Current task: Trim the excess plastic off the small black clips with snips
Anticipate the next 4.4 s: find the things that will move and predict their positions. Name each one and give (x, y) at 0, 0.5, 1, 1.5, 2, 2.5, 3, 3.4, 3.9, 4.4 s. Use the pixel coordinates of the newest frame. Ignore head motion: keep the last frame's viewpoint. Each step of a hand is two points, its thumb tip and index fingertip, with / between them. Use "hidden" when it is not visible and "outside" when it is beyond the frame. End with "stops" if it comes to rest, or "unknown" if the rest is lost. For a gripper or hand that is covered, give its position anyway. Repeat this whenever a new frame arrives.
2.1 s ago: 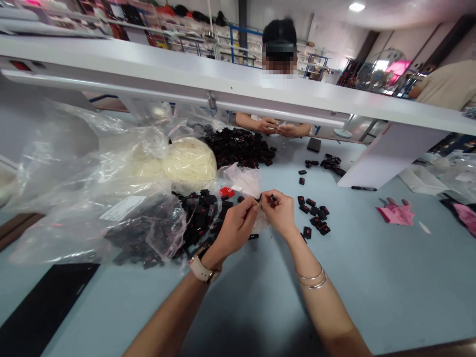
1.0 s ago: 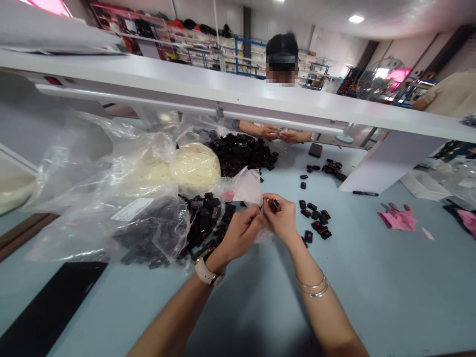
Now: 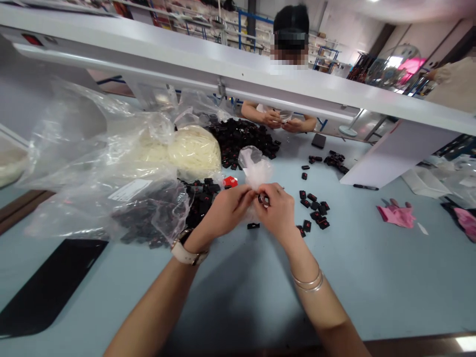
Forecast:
small clear bag of white pieces: (255, 180) (246, 198) (247, 209) (233, 197) (250, 192) (254, 208) (239, 182) (256, 183) (270, 159) (266, 165)
metal thread snips: (263, 199) (263, 205) (271, 206) (294, 196) (285, 190) (291, 191) (329, 186) (286, 191) (300, 183) (291, 190)
left hand: (255, 194)/(247, 207) (258, 193)/(243, 209) (255, 192)/(245, 208) (221, 169)/(224, 189) (255, 193)/(242, 201) (253, 224)/(254, 224) (242, 193)/(240, 193) (246, 186)/(241, 199) (228, 169)/(241, 172) (250, 164)/(249, 165)
right hand: (260, 196)/(257, 197) (248, 209)/(257, 212) (244, 211)/(270, 216) (278, 187)/(286, 204) (262, 189)/(263, 198) (273, 181)/(278, 194) (310, 185)/(312, 183) (273, 188)/(274, 195) (292, 172)/(289, 177) (285, 183)/(281, 186)

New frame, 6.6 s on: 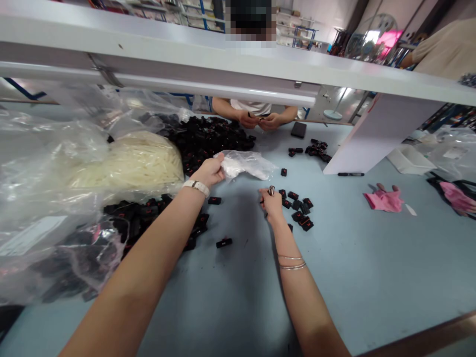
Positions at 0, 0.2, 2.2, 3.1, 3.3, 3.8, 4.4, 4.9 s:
small clear bag of white pieces: (245, 166) (248, 170) (260, 169) (269, 155) (296, 151) (346, 181) stops
metal thread snips: (271, 192) (273, 190) (289, 162) (305, 156) (338, 155) (382, 191) (377, 208) (352, 207)
small black plastic clip: hidden hidden hidden hidden hidden (233, 173) (233, 173) (223, 169)
left hand: (225, 155)/(229, 154) (227, 161)/(231, 162) (247, 184)/(250, 186) (251, 194)/(247, 186) (243, 192)/(243, 184) (231, 183)/(235, 178) (228, 175)/(233, 171) (224, 178)/(227, 168)
right hand: (262, 191)/(259, 192) (265, 185)/(262, 191) (274, 159)/(287, 163) (290, 150)/(299, 154) (322, 148)/(331, 153) (367, 178)/(375, 184) (364, 199)/(364, 198) (353, 210)/(345, 202)

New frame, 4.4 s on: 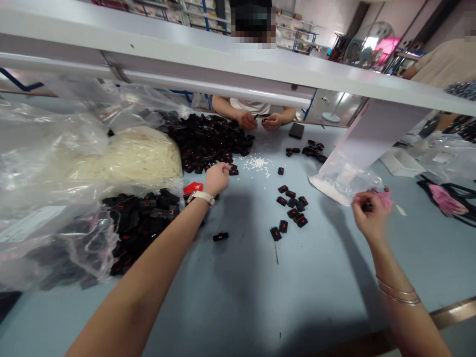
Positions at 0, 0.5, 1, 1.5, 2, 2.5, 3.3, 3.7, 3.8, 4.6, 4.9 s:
metal thread snips: (367, 206) (345, 206) (338, 193) (276, 209) (235, 227) (243, 216) (275, 218) (239, 229) (238, 231) (270, 186) (268, 183)
small black plastic clip: (220, 236) (220, 236) (220, 236) (220, 236) (220, 236) (220, 236) (224, 245) (226, 250) stops
small black plastic clip: (233, 172) (221, 166) (214, 196) (207, 206) hidden hidden hidden hidden hidden hidden hidden
left hand: (226, 173)/(231, 169) (221, 176)/(225, 165) (210, 198)/(216, 196) (213, 209)/(211, 205) (191, 221)/(191, 204) (210, 241)/(216, 241) (212, 238)/(214, 221) (229, 254)/(230, 246) (224, 251)/(228, 249) (227, 252)/(232, 250) (227, 252)/(232, 251)
right hand: (356, 198)/(356, 197) (346, 209)/(338, 201) (339, 196)/(335, 187) (266, 207)/(262, 204) (226, 244)/(223, 226) (231, 222)/(233, 217) (278, 237)/(276, 226) (227, 243)/(237, 243) (223, 243)/(237, 247) (268, 188)/(269, 188) (266, 183)/(268, 185)

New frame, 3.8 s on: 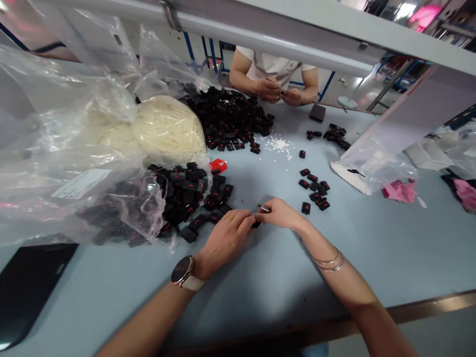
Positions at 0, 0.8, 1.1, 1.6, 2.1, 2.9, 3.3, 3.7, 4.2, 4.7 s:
metal thread snips: (264, 209) (290, 169) (288, 166) (278, 160) (272, 169) (268, 205) (266, 210) (265, 213) (264, 216) (263, 216)
small black plastic clip: (255, 224) (255, 225) (255, 225) (256, 224) (255, 225) (251, 216) (251, 215) (247, 215) stops
left hand: (253, 226)/(255, 225) (253, 227)/(257, 226) (253, 227)/(257, 226) (253, 227)/(257, 225) (253, 227)/(257, 224) (248, 219)/(252, 216) (247, 217)/(253, 213) (247, 216)/(249, 215) stops
right hand: (251, 218)/(262, 224) (288, 171)/(288, 171) (287, 166)/(287, 169) (275, 160)/(276, 162) (267, 174)/(268, 177) (266, 205)/(256, 202) (263, 212)/(254, 210) (262, 213)/(251, 213) (257, 216)/(251, 218) (257, 217)/(251, 218)

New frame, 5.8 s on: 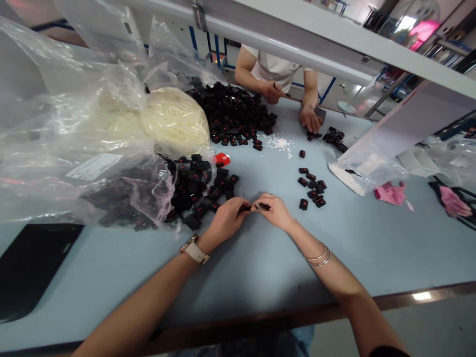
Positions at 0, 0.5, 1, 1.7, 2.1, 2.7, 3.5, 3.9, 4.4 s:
right hand: (251, 209)/(250, 210) (250, 207)/(249, 209) (248, 210)/(253, 208) (255, 209)/(251, 210) (258, 207)/(251, 205) (255, 209)/(250, 207) (282, 192)/(265, 196) (274, 197)/(262, 208) (271, 198)/(260, 208)

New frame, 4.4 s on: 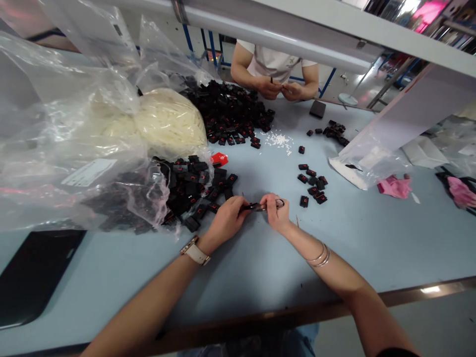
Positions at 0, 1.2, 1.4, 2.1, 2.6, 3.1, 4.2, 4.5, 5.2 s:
metal thread snips: (268, 206) (267, 205) (271, 203) (269, 204) (267, 207) (277, 196) stops
small black plastic clip: (248, 207) (250, 206) (250, 207) (250, 207) (249, 207) (252, 210) hidden hidden (236, 202)
left hand: (246, 210)/(247, 209) (246, 209)/(246, 210) (246, 209)/(247, 209) (247, 209)/(247, 209) (247, 209)/(247, 209) (249, 214)/(257, 208) (244, 206)/(242, 193) (240, 208)/(250, 203) (234, 195)/(238, 194)
right hand: (269, 196)/(260, 206) (261, 197)/(260, 206) (270, 192)/(266, 204) (266, 194)/(264, 206) (262, 198)/(263, 208) (278, 184)/(274, 198) (275, 183)/(268, 200) stops

